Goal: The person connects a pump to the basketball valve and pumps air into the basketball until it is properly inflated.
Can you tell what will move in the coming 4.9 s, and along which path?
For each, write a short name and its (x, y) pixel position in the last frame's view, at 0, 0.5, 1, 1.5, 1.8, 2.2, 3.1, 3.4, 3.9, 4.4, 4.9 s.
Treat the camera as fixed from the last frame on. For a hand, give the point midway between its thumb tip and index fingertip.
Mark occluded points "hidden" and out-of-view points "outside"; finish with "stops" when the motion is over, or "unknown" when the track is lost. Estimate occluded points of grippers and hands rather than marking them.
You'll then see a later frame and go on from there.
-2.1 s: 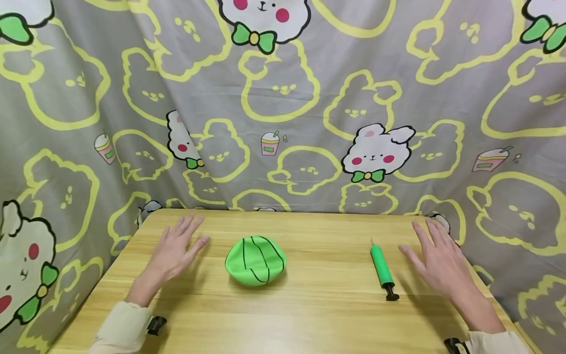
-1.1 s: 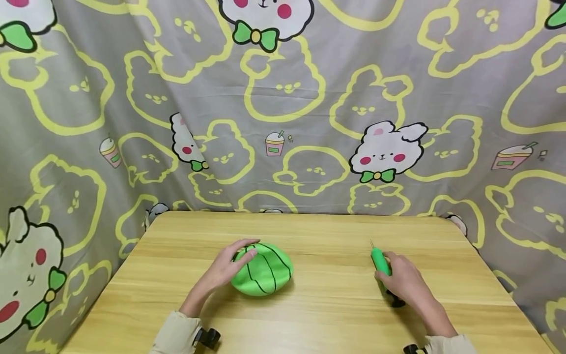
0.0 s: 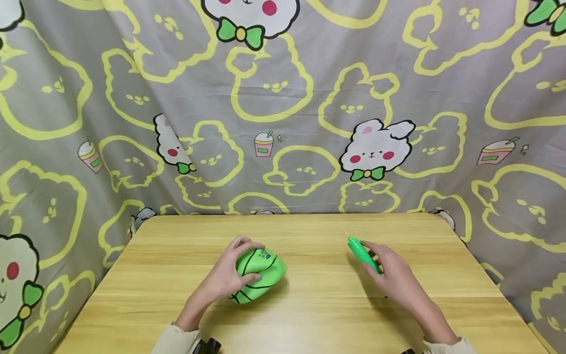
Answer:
small green basketball: (257, 274) (264, 282) (265, 287) (263, 284) (264, 288) (263, 291) (265, 294) stops
green hand pump with black plunger: (364, 257) (337, 260) (330, 267) (326, 271) (323, 270) (318, 273) (321, 271) (321, 270) (312, 266) stops
left hand: (263, 264) (276, 271) (278, 272) (275, 267) (276, 271) (274, 273) (277, 277) (281, 279) (284, 278) (284, 282) (283, 284)
right hand: (364, 255) (338, 263) (331, 273) (327, 276) (320, 274) (315, 281) (315, 276) (319, 275) (316, 268) stops

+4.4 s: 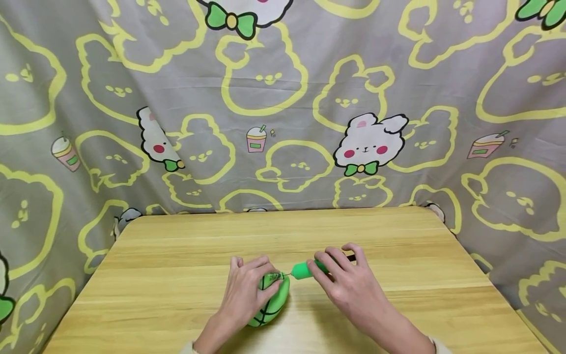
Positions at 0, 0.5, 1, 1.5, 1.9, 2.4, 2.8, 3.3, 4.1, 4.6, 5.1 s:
small green basketball: (264, 298) (265, 298) (265, 298) (265, 299) (265, 300) (264, 296) (259, 273) (246, 245) (245, 239) (244, 242) (243, 244)
green hand pump with black plunger: (316, 267) (312, 267) (308, 266) (304, 268) (298, 270) (302, 266) (304, 252) (290, 243) (291, 242) (286, 245) (286, 248)
left hand: (282, 282) (280, 284) (279, 284) (278, 286) (277, 286) (278, 280) (275, 259) (263, 237) (280, 239) (299, 252) (301, 258)
right hand: (317, 267) (312, 266) (307, 265) (304, 267) (298, 268) (298, 268) (309, 253) (309, 255) (309, 254) (305, 262) (308, 270)

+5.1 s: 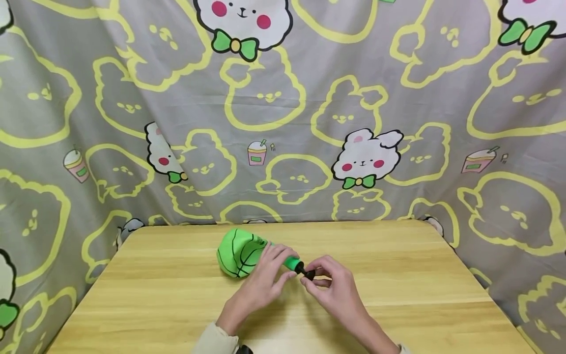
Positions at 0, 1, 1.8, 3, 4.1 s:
green hand pump with black plunger: (284, 258) (277, 253) (280, 259) (282, 256) (274, 250)
left hand: (298, 268) (294, 260) (297, 266) (298, 263) (292, 254)
right hand: (305, 279) (334, 281) (307, 274) (312, 271) (340, 265)

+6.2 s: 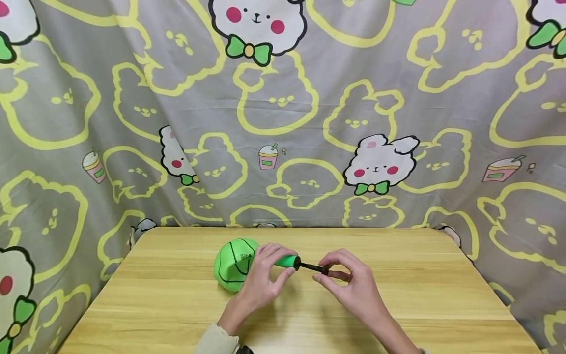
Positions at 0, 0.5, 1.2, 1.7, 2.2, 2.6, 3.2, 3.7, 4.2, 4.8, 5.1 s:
right hand: (318, 273) (340, 267) (337, 266) (321, 273) (310, 271) (310, 268) (319, 269) (337, 266) (342, 265) (329, 270) (317, 267)

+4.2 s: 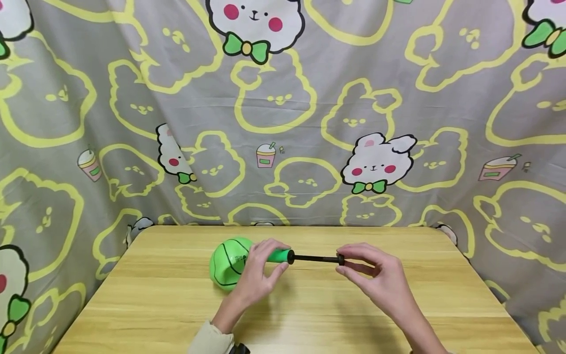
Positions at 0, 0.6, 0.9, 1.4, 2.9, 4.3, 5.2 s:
right hand: (340, 264) (326, 269) (315, 266) (305, 270) (333, 268) (305, 264) (303, 263)

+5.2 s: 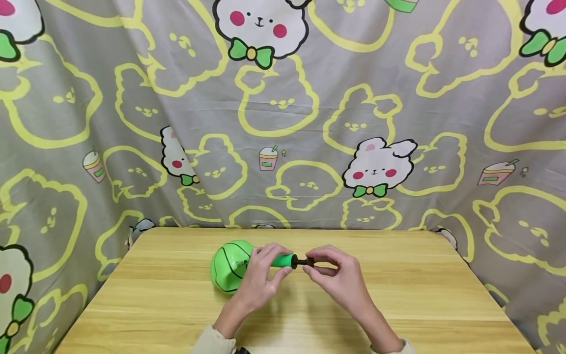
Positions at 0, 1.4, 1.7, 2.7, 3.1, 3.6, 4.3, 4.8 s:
right hand: (306, 264) (326, 261) (316, 261) (302, 267) (310, 267) (334, 263) (323, 262) (307, 262)

